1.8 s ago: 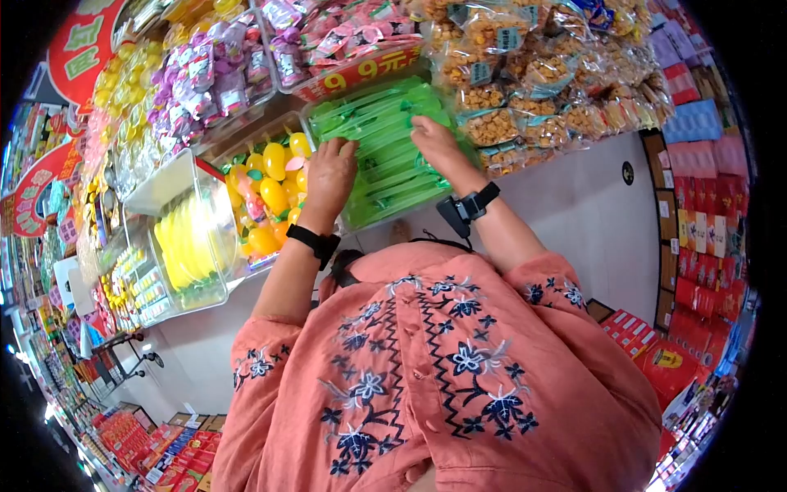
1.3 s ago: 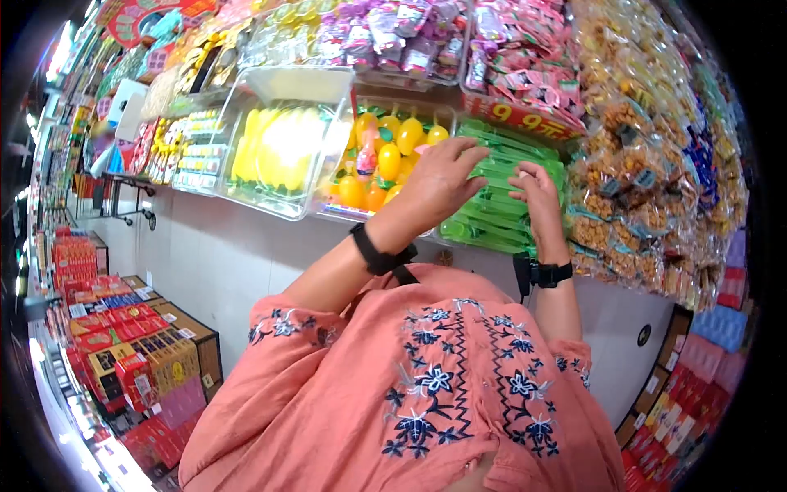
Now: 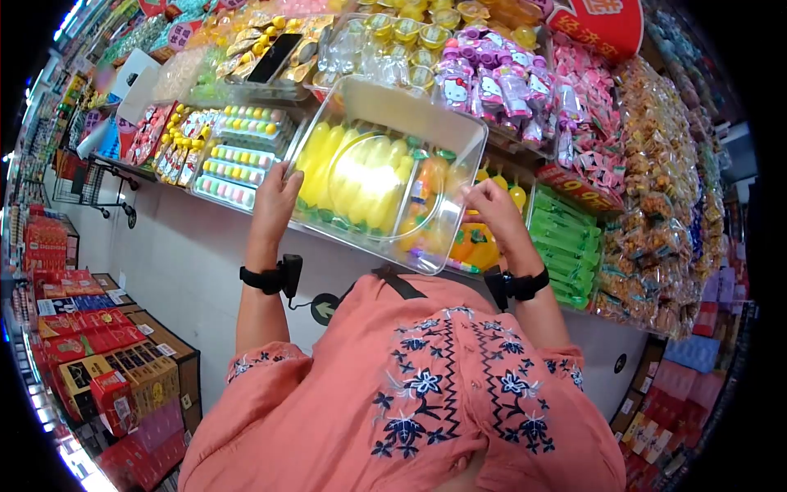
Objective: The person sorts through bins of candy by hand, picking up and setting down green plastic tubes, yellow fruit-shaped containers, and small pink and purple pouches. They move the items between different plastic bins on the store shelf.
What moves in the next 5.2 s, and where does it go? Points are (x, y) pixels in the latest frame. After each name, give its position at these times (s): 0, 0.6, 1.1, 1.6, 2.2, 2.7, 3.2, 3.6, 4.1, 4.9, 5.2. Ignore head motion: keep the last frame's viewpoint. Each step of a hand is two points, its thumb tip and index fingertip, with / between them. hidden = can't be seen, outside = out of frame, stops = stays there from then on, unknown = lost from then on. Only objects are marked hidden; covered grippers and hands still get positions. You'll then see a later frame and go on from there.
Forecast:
clear plastic bin: (381, 176) (367, 172) (361, 169) (366, 165) stops
left hand: (296, 174)/(293, 168) (276, 175)/(277, 169) (275, 174)/(276, 169) (278, 169)/(278, 162) (349, 135)/(345, 120) (492, 102)/(480, 91) (534, 127)/(521, 119) (519, 105)/(504, 93) (513, 89)/(487, 81) (509, 83)/(499, 89) (507, 78)/(499, 77)
right hand: (467, 188)/(469, 199) (450, 182)/(458, 193) (436, 169)/(443, 185) (441, 169)/(446, 183) (545, 135)/(539, 138) (549, 105)/(539, 109) (539, 100)/(530, 107) (534, 95)/(527, 99) (547, 92)/(530, 102) (543, 104)/(528, 107) (544, 101)/(529, 102)

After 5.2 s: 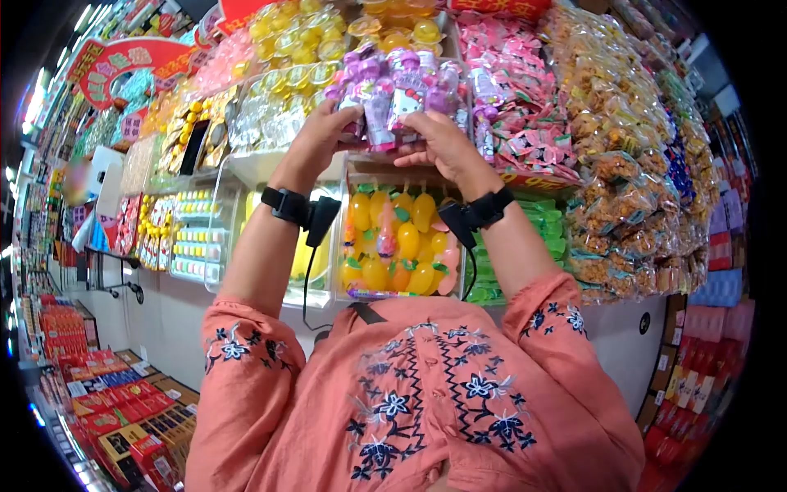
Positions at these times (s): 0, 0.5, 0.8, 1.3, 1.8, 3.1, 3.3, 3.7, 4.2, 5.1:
bunch of purple Hello Kitty pouches: (385, 113) (295, 189) (293, 201) (305, 224) (324, 208) stops
bunch of purple Hello Kitty pouches: hidden (387, 85) (387, 85) (387, 85) (387, 85) (410, 85) (414, 87) (418, 88) (402, 83) (280, 227)
left hand: (359, 108)/(360, 107) (275, 199)/(285, 199) (286, 213)/(298, 217) (299, 223)/(305, 229) (318, 120)/(310, 116) (397, 75)/(397, 84) (403, 81)/(403, 92) (418, 83)/(415, 83) (381, 85)/(384, 81) (269, 234)/(272, 228)
right hand: (403, 115)/(396, 120) (304, 193)/(310, 203) (299, 209)/(313, 212) (310, 217)/(315, 210) (419, 105)/(424, 111) (437, 93)/(455, 95) (445, 91)/(451, 100) (449, 94)/(448, 101) (441, 91)/(437, 86) (280, 227)/(290, 210)

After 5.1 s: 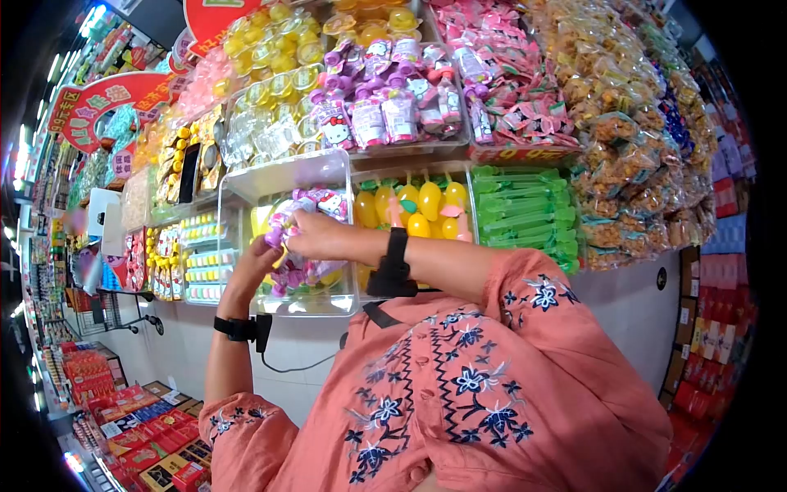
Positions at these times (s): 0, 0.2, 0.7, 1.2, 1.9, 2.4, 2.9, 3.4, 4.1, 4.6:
bunch of purple Hello Kitty pouches: (289, 240) (314, 254) (314, 254) (314, 254) (314, 254) (314, 254) hidden hidden hidden hidden
bunch of purple Hello Kitty pouches: (366, 121) (366, 121) (369, 120) (376, 119) (372, 117) (272, 208) (312, 218) stops
left hand: (279, 248)/(281, 242) (262, 201)/(259, 191) (332, 111)/(317, 122) (356, 98)/(344, 96) (366, 88)/(369, 109) (261, 180)/(269, 195) (250, 161)/(244, 151) (345, 46)/(317, 54) (350, 51)/(336, 65) (351, 58)/(342, 62)
right hand: (289, 240)/(296, 221) (315, 175)/(318, 168) (401, 117)/(410, 117) (397, 107)/(403, 111) (385, 107)/(382, 103) (267, 208)/(263, 207) (324, 165)/(328, 159) (450, 39)/(446, 51) (405, 50)/(418, 51) (393, 47)/(412, 50)

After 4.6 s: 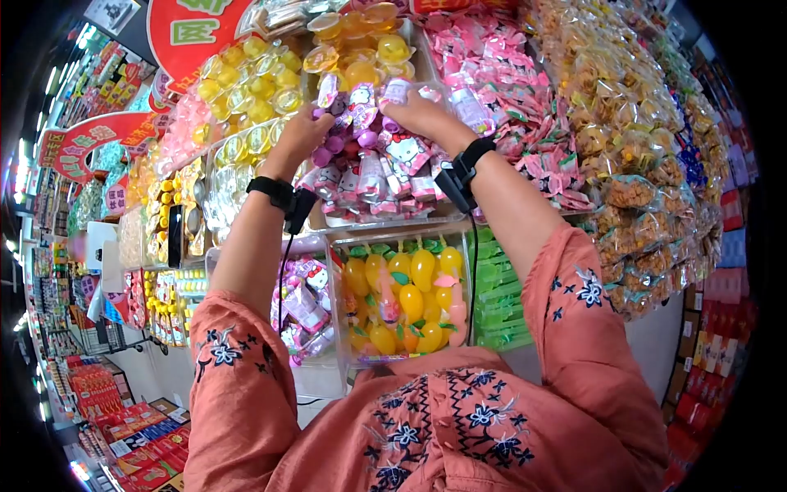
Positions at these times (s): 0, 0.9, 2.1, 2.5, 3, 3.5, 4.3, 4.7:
bunch of purple Hello Kitty pouches: (358, 113) (362, 122) (253, 309) (264, 311) (271, 308) stops
clear plastic wrapper: (240, 220) (240, 220) (240, 220) (240, 220) (248, 216) (218, 214) (215, 216) hidden
left hand: (330, 117)/(321, 118) (353, 127)/(342, 117) (235, 336)/(234, 316) (256, 336)/(246, 320) (233, 228)/(234, 215) (199, 214)/(200, 213) (247, 219)/(247, 213) (231, 226)/(225, 222)
right hand: (377, 105)/(402, 99) (375, 113)/(394, 99) (256, 335)/(255, 280) (288, 355)/(282, 302) (314, 333)/(309, 308) (346, 289)/(341, 273) (380, 263)/(376, 249) (421, 237)/(417, 229)

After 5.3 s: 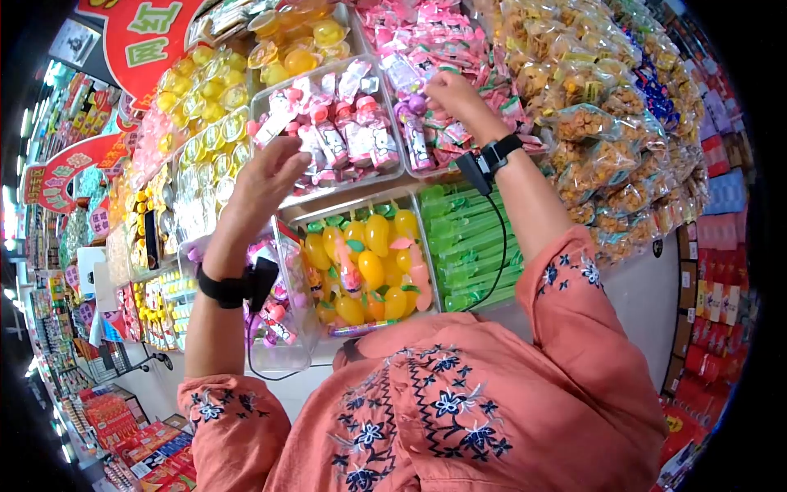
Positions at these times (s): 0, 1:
single purple Hello Kitty pouch: (405, 76) (426, 75)
left hand: (306, 155)/(301, 147) (427, 134)/(410, 135)
right hand: (424, 87)/(426, 88) (445, 69)/(449, 73)

